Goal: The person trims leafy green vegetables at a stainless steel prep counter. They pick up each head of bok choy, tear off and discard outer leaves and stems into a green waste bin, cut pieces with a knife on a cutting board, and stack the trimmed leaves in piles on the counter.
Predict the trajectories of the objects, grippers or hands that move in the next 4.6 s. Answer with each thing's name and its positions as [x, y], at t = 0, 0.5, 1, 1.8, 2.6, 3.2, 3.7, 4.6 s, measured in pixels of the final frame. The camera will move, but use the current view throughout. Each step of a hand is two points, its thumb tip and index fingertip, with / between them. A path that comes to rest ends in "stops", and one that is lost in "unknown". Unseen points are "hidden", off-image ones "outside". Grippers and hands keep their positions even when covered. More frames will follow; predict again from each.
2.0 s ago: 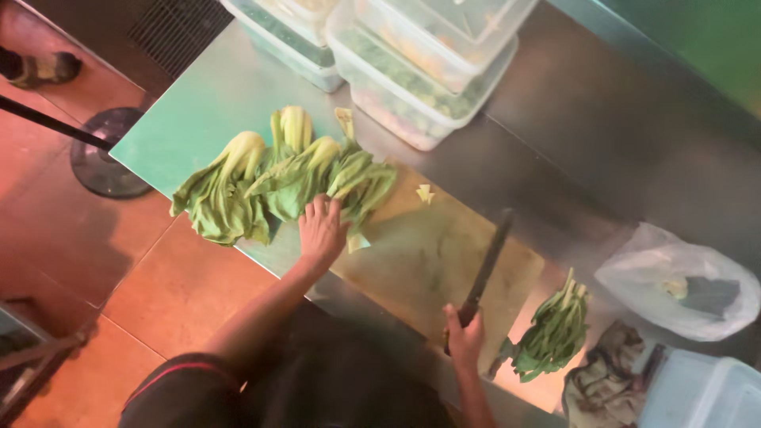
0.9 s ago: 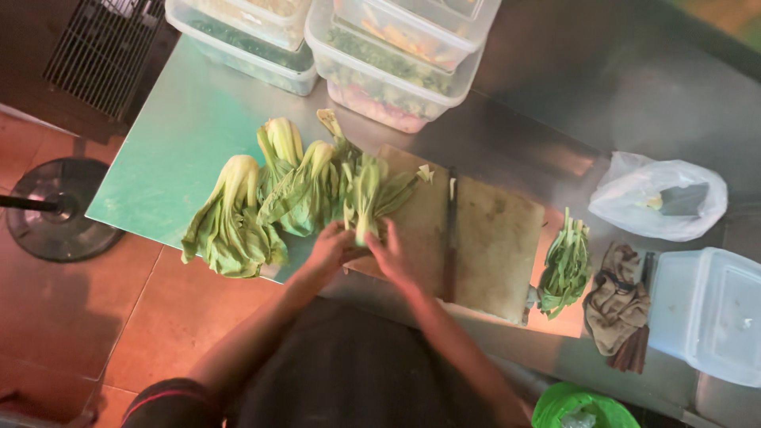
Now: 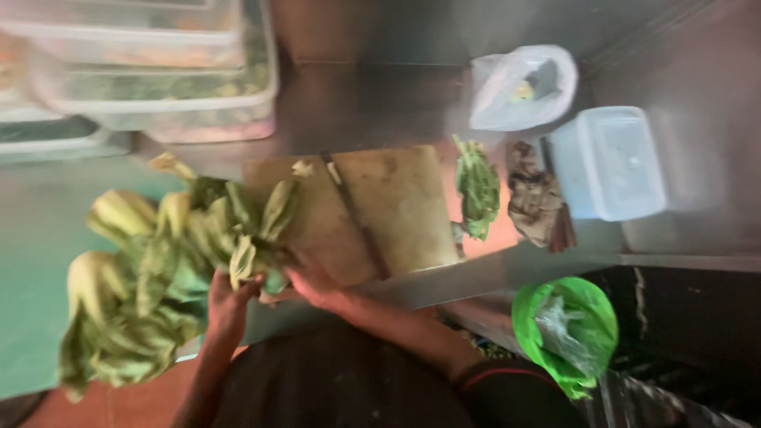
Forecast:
small head of bok choy: [247, 235] [262, 231] [237, 233] [206, 248] [250, 231] [253, 218] stops
left hand: [258, 277]/[253, 269] [257, 258]/[254, 246] [254, 257]/[255, 250] [210, 265]/[227, 258] [280, 259]/[293, 261] [259, 246]/[257, 252] [256, 239]/[260, 248] [265, 257]/[279, 254]
right hand: [275, 252]/[264, 250] [291, 255]/[294, 238] [277, 266]/[282, 248] [268, 243]/[278, 224] [296, 266]/[308, 255] [281, 265]/[283, 259] [307, 253]/[302, 238] [276, 262]/[276, 244]

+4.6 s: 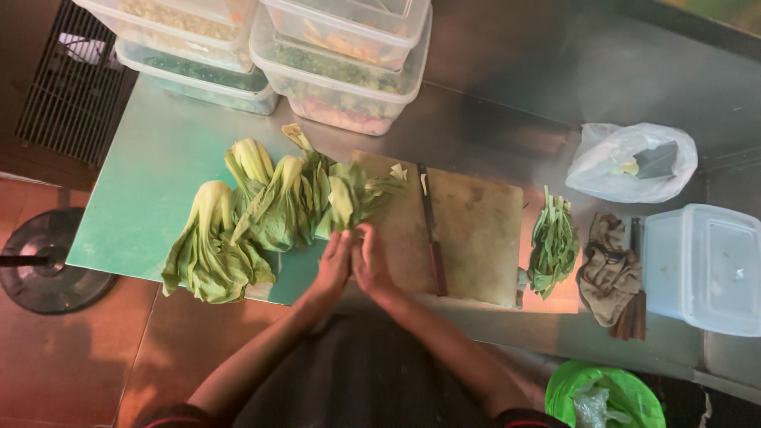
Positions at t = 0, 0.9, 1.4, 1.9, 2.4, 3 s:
small head of bok choy: [347, 196] [366, 195] [362, 181] [337, 164] stops
bunch of bok choy leaves: hidden [260, 261] [334, 275] [380, 266] [392, 272] [371, 290]
left hand: [344, 236]/[355, 238] [273, 288]/[278, 280] [310, 289]/[294, 275] [365, 270]/[372, 241] [383, 271]/[391, 255] [345, 285]/[337, 270]
right hand: [353, 243]/[358, 227] [328, 251]/[326, 230] [357, 207]/[356, 196] [385, 242]/[384, 226] [410, 251]/[417, 227] [373, 247]/[375, 241]

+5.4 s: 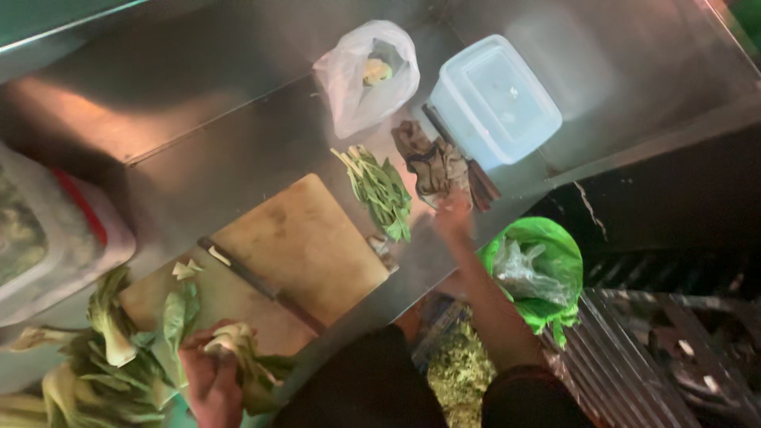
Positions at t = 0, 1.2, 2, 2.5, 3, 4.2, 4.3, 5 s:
long kitchen knife with brown handle: [262, 287] [262, 287] [262, 287] [262, 287] [262, 287] [262, 287] [262, 287] [338, 250]
bunch of bok choy leaves: [250, 363] [249, 342] [262, 352] [265, 364] [273, 366] [281, 351] [280, 349] [295, 292]
left hand: [229, 349]/[214, 333] [227, 341]/[226, 317] [252, 331]/[249, 318] [248, 351]/[249, 336] [265, 352]/[255, 315] [274, 339]/[258, 306] [268, 334]/[257, 304] [286, 260]/[277, 237]
right hand: [439, 193]/[448, 189] [259, 339]/[238, 317] [279, 352]/[249, 324] [285, 363]/[256, 312] [276, 358]/[258, 304] [273, 336]/[260, 310] [269, 331]/[260, 301] [366, 284]/[371, 267]

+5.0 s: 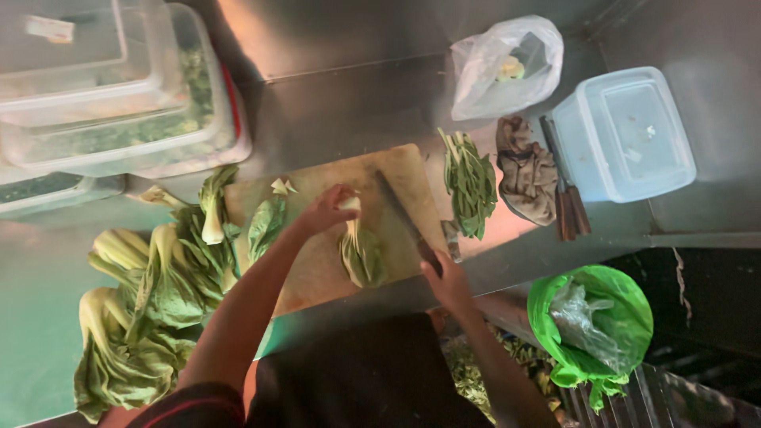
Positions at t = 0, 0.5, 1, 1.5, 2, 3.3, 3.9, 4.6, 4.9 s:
long kitchen knife with brown handle: [408, 222] [395, 245] [379, 244] [382, 248] [382, 247] [380, 223] [375, 238] [364, 233] [364, 237]
left hand: [363, 212]/[361, 190] [352, 197]/[351, 184] [350, 199]/[354, 185] stops
right hand: [423, 264]/[431, 251] [400, 291]/[409, 282] [384, 277]/[395, 265] [399, 271]/[380, 271] [398, 269]/[387, 269] [392, 261]/[402, 257] [388, 278]/[395, 271] [371, 266]/[382, 264] [372, 264]/[384, 262]

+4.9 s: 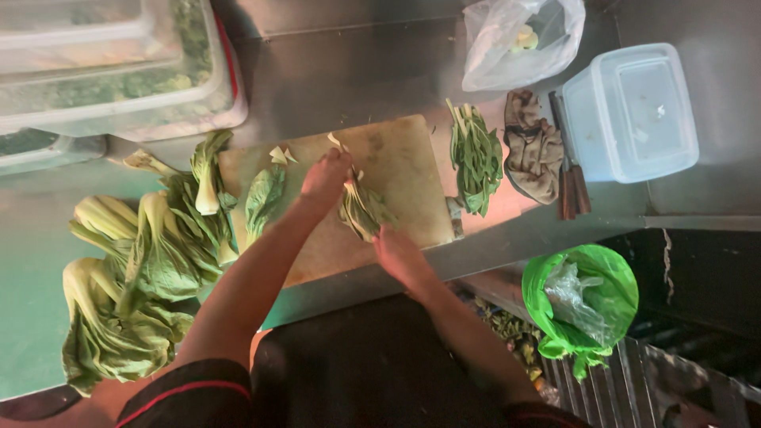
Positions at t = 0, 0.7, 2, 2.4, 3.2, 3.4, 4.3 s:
long kitchen knife with brown handle: [365, 212] [426, 256] [388, 262] [398, 245] [365, 212] [380, 258] [362, 211]
right hand: [373, 239]/[384, 237] [439, 305]/[445, 297] [389, 297]/[401, 286] [402, 279]/[413, 274] [364, 241]/[377, 238] [380, 295]/[394, 283] [367, 247]/[380, 246]

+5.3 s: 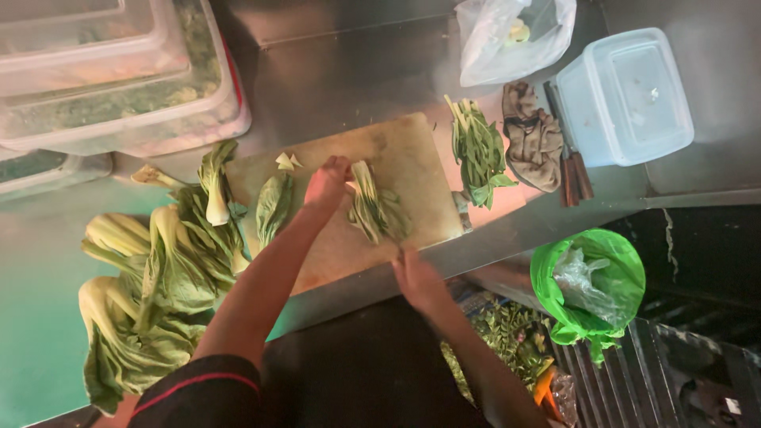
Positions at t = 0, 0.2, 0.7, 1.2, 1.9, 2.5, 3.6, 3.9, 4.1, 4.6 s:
long kitchen knife with brown handle: [388, 228] [369, 210] [369, 205] [398, 277] [374, 215] [367, 206] [383, 247] [382, 248] [394, 271] [408, 244]
bunch of bok choy leaves: [373, 204] [373, 206] [375, 206] [377, 207] [375, 207] [376, 205] [376, 203] [378, 201] [378, 203] [378, 179]
left hand: [344, 175]/[349, 167] [346, 178]/[348, 165] [352, 178]/[352, 168] [350, 180]/[351, 171] [344, 177]/[352, 167] [352, 181]/[352, 170] [351, 195]/[353, 183] [359, 222]/[364, 210] [357, 220]/[364, 208] [352, 223]/[359, 213]
right hand: [396, 263]/[406, 255] [376, 247]/[389, 244] [368, 238]/[383, 233] [421, 339]/[429, 328] [382, 253]/[396, 251] [369, 239]/[384, 233] [385, 276]/[400, 270] [386, 283]/[399, 280] [410, 327]/[419, 328] [411, 292]/[422, 286]

